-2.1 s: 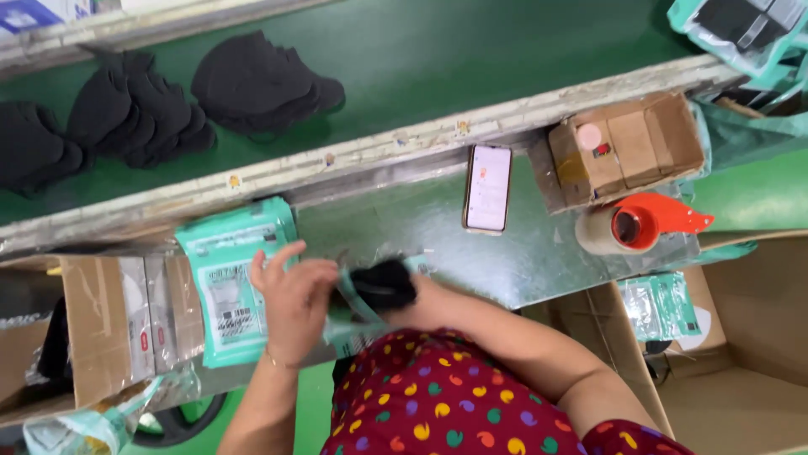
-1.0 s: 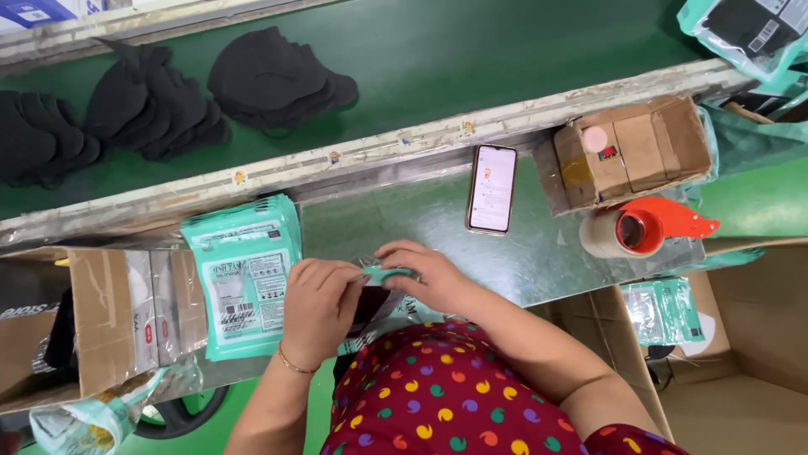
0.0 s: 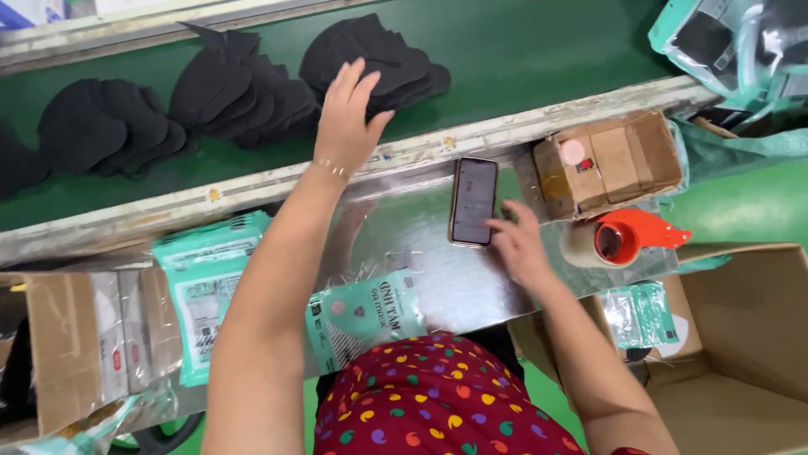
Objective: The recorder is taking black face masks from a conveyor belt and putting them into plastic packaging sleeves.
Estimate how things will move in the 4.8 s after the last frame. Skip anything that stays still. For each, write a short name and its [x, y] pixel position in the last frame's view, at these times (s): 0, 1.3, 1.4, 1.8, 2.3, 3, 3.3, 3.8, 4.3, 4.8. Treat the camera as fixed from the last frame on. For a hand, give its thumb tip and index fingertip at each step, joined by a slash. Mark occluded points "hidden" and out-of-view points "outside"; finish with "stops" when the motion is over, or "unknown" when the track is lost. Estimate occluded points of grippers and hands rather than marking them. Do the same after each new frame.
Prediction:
stack of black face masks: [372, 66] [378, 271] [374, 268] [384, 277] [382, 275] [374, 271] [369, 282] [375, 315] [372, 321] [552, 122]
teal plastic packaging sleeve: [208, 303] [208, 303] [208, 303] [208, 303] [232, 307] [316, 302] [339, 329] [366, 315] [377, 310] [548, 118]
left hand: [389, 114]/[374, 75] [359, 286]/[338, 233] [365, 292]/[354, 240] [263, 263]/[262, 254] [239, 276]/[222, 274] [344, 314]/[349, 297] [324, 283]/[318, 277] [366, 272]/[359, 277] [373, 286]/[368, 282] [294, 172]/[254, 139]
right hand: [494, 236]/[489, 223] [414, 247]/[401, 231] [383, 303]/[394, 238] [397, 281]/[384, 260] [400, 282]/[398, 260] [367, 287]/[359, 265] [365, 312]/[349, 285] [378, 313]/[373, 304] [379, 287]/[378, 280] [565, 177]/[555, 172]

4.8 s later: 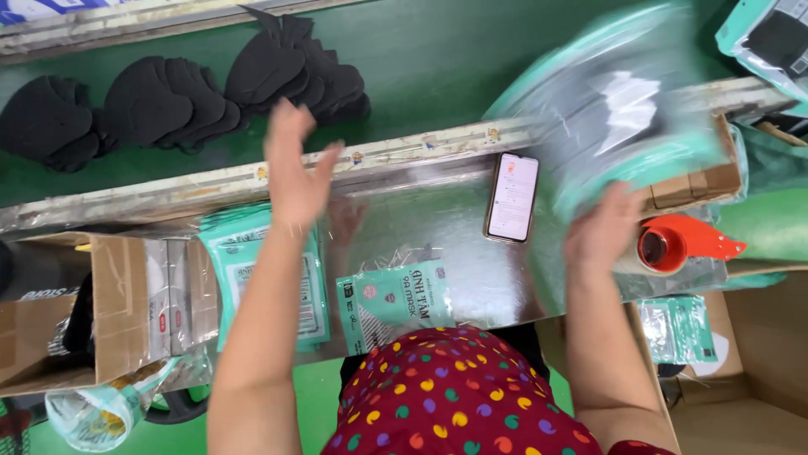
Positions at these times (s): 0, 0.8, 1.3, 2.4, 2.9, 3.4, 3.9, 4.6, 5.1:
stack of black face masks: [612, 116] outside stops
stack of black face masks: [295, 75] [405, 294] [412, 273] [423, 269] [413, 258] [421, 258] [412, 280] [407, 271] [395, 296]
teal plastic packaging sleeve: [606, 114] [807, 51] stops
teal plastic packaging sleeve: [268, 284] [268, 284] [268, 284] [268, 284] [268, 270] [261, 279] [288, 264] [384, 297] [393, 291]
left hand: [339, 151]/[305, 115] [379, 319]/[420, 309] [381, 285]/[401, 249] [305, 239]/[305, 223] [265, 228]/[236, 207] [278, 250]/[263, 243] [292, 255]/[293, 251] [361, 259]/[359, 256] [376, 261]/[379, 261]
right hand: [613, 178]/[603, 172] [433, 236]/[416, 231] [439, 284]/[422, 244] [425, 257]/[415, 239] [415, 266]/[409, 242] [415, 263]/[412, 239] [412, 264]/[402, 243] [393, 295]/[383, 281] [389, 308]/[386, 299]

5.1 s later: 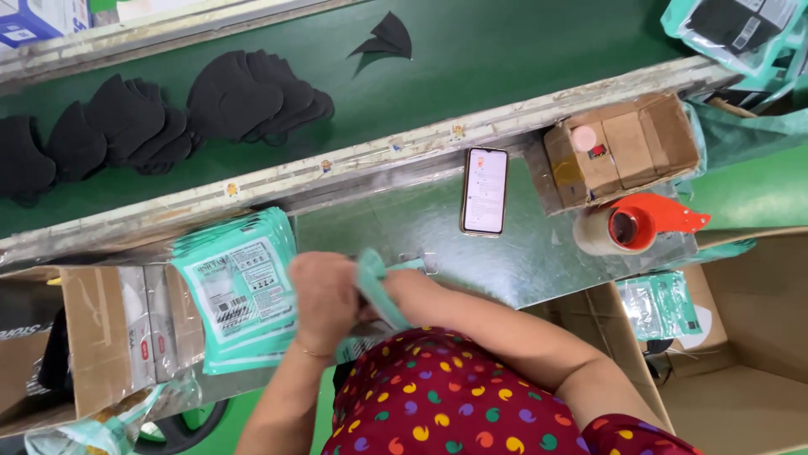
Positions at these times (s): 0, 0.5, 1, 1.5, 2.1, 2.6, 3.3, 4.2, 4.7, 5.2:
stack of black face masks: [375, 307] [369, 311] [350, 302] [359, 305] [727, 23] stops
stack of black face masks: [258, 97] [258, 97] [258, 97] [258, 97] [250, 97] [404, 277] [401, 295] [397, 275] [396, 276] [375, 275]
teal plastic packaging sleeve: [366, 303] [373, 298] [358, 292] [368, 293] [727, 29] stops
teal plastic packaging sleeve: [236, 286] [236, 286] [236, 286] [236, 286] [236, 286] [236, 286] [236, 286] [248, 274] [247, 281] [292, 281]
left hand: [352, 274]/[355, 274] [364, 291]/[363, 283] [346, 285]/[343, 278] [349, 288]/[349, 282] [299, 127]/[273, 84] [370, 294]/[340, 242] [311, 280]/[317, 262] [241, 254]/[222, 238] [245, 257]/[229, 253] [330, 287]/[333, 270]
right hand: [372, 319]/[369, 311] [371, 291]/[368, 281] [389, 296]/[381, 275] [393, 291]/[398, 280] [467, 233]/[460, 235] [412, 294]/[398, 258] [413, 300]/[392, 269] [402, 283]/[392, 260] [403, 284]/[390, 260] [380, 311]/[365, 288]

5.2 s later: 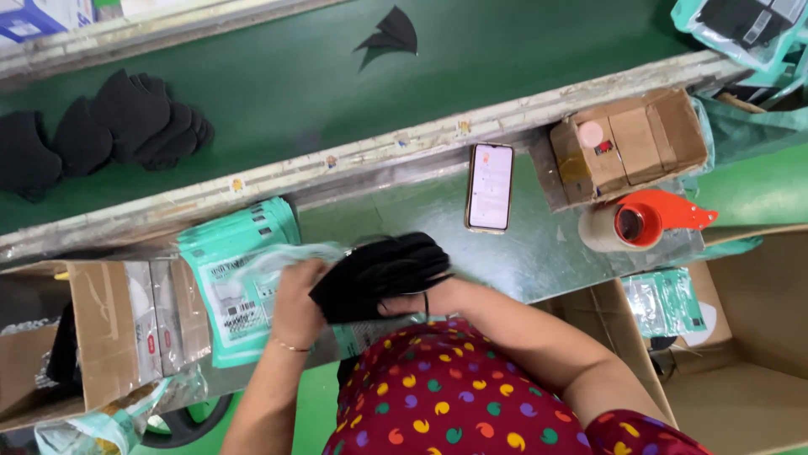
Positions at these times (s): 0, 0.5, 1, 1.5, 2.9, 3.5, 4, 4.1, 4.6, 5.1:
stack of black face masks: [379, 276] [397, 263] [377, 288] [364, 313] [731, 25] stops
stack of black face masks: [149, 118] [149, 118] [149, 118] [149, 118] [149, 118] [143, 121] [380, 276] [376, 279] [401, 286] [401, 270]
teal plastic packaging sleeve: [297, 281] [360, 311] [367, 305] [370, 299] [680, 16] stops
teal plastic packaging sleeve: hidden [239, 293] [239, 293] [239, 293] [239, 293] [239, 293] [239, 293] [239, 293] [239, 293] [259, 281]
left hand: [333, 287]/[336, 270] [353, 281]/[325, 250] [344, 271]/[343, 272] [354, 291]/[345, 278] [330, 261]/[316, 236] [205, 152]/[150, 125] [373, 297]/[378, 264] [380, 301]/[350, 252] [370, 292]/[377, 258] [249, 244]/[228, 243]
right hand: [383, 311]/[368, 288] [381, 301]/[371, 274] [386, 308]/[375, 288] [387, 288]/[384, 270] [445, 232]/[440, 222] [395, 280]/[391, 272] [396, 275]/[385, 244] [397, 294]/[387, 249] [404, 293]/[388, 260] [407, 282]/[398, 259]

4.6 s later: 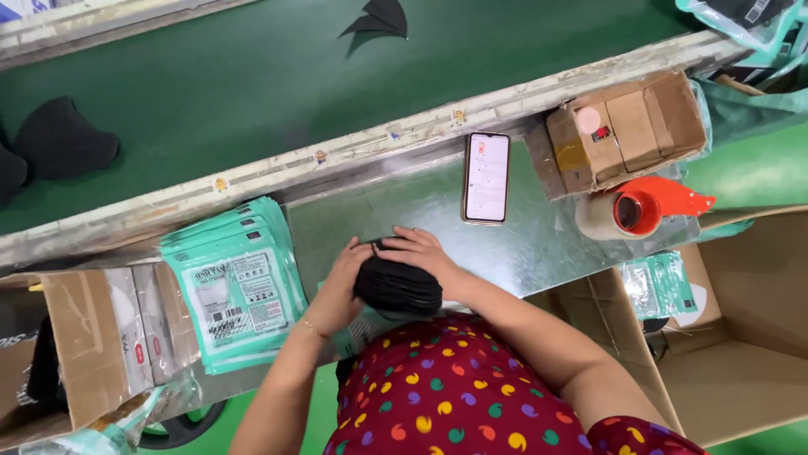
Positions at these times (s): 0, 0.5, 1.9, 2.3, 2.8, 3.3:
stack of black face masks: [398, 282] [397, 265] [364, 256] [334, 309] [341, 329] hidden
teal plastic packaging sleeve: [235, 288] [250, 281] [306, 302] [319, 310] [335, 325] hidden
left hand: [365, 287]/[372, 253] [239, 241]/[217, 240] [319, 263]/[312, 263] [330, 255]/[327, 261] [348, 283]/[343, 281] [239, 270]/[211, 262]
right hand: [400, 287]/[383, 254] [403, 276]/[393, 253] [383, 272]/[374, 262] [381, 298]/[374, 290] [378, 274]/[377, 270] [618, 93]/[604, 84]

